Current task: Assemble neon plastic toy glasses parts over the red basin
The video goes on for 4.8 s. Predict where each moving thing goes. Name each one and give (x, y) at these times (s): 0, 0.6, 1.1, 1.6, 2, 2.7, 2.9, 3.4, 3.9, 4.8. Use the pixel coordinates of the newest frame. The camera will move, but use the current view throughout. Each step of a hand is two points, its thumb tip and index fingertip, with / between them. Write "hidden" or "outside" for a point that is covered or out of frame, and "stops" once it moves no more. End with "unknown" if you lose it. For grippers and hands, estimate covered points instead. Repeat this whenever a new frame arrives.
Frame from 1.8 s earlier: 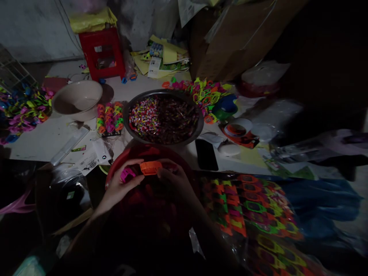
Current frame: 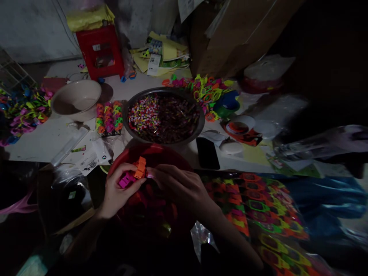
magenta plastic toy watch: (126, 180) (123, 180) (131, 185) (139, 192) (142, 186) (124, 166) (128, 163) (131, 172) (134, 177) (140, 191)
left hand: (143, 178)/(138, 170) (142, 180)/(137, 170) (144, 183)/(144, 174) (140, 183)/(147, 173) (142, 178)/(145, 175) (130, 162)/(127, 161) (132, 160)/(131, 160) (140, 171)/(139, 166) (145, 178)/(142, 173) (144, 195)/(145, 180)
right hand: (161, 182)/(148, 173) (158, 185)/(144, 174) (160, 185)/(150, 179) (160, 180)/(154, 179) (155, 178)/(151, 176) (213, 111)/(206, 111) (187, 134)/(183, 131) (149, 172)/(145, 167) (149, 175)/(144, 169) (167, 191)/(163, 196)

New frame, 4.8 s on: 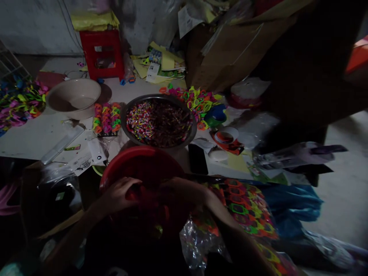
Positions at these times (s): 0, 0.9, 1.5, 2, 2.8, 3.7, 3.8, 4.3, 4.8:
magenta plastic toy watch: (136, 192) (146, 175) (143, 173) (143, 177) hidden hidden hidden hidden hidden
left hand: (139, 196)/(141, 182) (151, 176)/(151, 172) (147, 176)/(147, 169) (148, 180)/(146, 172) (127, 176)/(129, 172) (130, 182)/(130, 169) (131, 182)/(130, 168) (133, 184)/(134, 172) (132, 184)/(131, 177)
right hand: (162, 192)/(158, 197) (156, 175)/(150, 168) (153, 179)/(146, 170) (152, 179)/(147, 175) (220, 127)/(228, 109) (158, 176)/(152, 174) (162, 161)/(156, 157) (167, 128)/(164, 127) (164, 128)/(165, 126)

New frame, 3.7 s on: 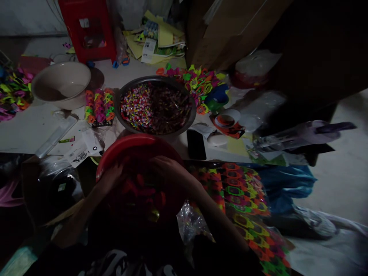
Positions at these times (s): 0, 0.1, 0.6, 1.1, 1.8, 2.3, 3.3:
left hand: (126, 172)/(127, 159) (128, 171)/(126, 158) (131, 173)/(130, 161) (129, 173)/(128, 166) stops
right hand: (153, 165)/(148, 163) (157, 149)/(151, 146) (163, 115)/(160, 113) (160, 114)/(162, 113) unknown

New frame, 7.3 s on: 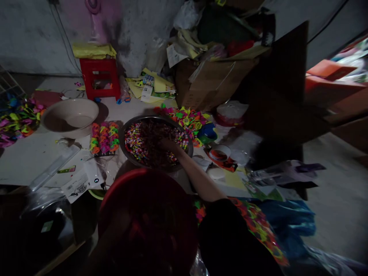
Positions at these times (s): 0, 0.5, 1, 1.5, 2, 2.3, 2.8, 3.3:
right hand: (154, 145)/(154, 141) (159, 145)/(158, 140) (155, 144)/(157, 143) (156, 145)/(148, 144) (158, 147)/(151, 148) (157, 146)/(148, 147) (162, 139)/(159, 134) (151, 145)/(152, 140)

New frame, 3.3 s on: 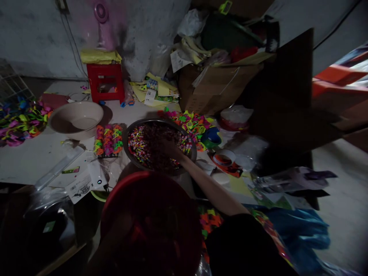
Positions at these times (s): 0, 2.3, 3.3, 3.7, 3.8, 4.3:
orange plastic toy watch: hidden hidden (143, 194) (148, 200) (149, 202) (154, 201)
handful of small red pieces: hidden hidden (161, 197) (164, 201) (164, 202) (161, 207)
left hand: (136, 209)/(134, 200) (136, 210)/(137, 204) (144, 198)/(145, 193) (152, 206)/(151, 197) (152, 208)/(154, 194) (149, 206)/(156, 195)
right hand: (154, 148)/(156, 143) (155, 137)/(155, 135) (165, 203)/(160, 195) (170, 205)/(165, 202) (170, 205)/(164, 203) (164, 209)/(159, 207)

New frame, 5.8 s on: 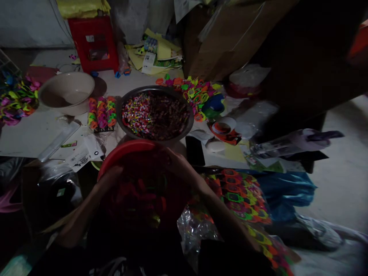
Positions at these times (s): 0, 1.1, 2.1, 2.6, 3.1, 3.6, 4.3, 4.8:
handful of small red pieces: (167, 159) (146, 172) (146, 173) (138, 177) (135, 179) (137, 179) (151, 163) (147, 158)
left hand: (127, 169)/(127, 169) (122, 154)/(122, 152) (122, 158)/(122, 150) (127, 149)/(129, 152) (125, 145)/(126, 156) (128, 149)/(124, 161) (136, 159)/(131, 152) (135, 160)/(129, 156)
right hand: (164, 160)/(158, 154) (145, 174)/(140, 167) (140, 174)/(140, 164) (139, 177)/(133, 162) (136, 177)/(127, 164) (134, 178)/(128, 168) (142, 165)/(143, 158) (137, 163)/(140, 157)

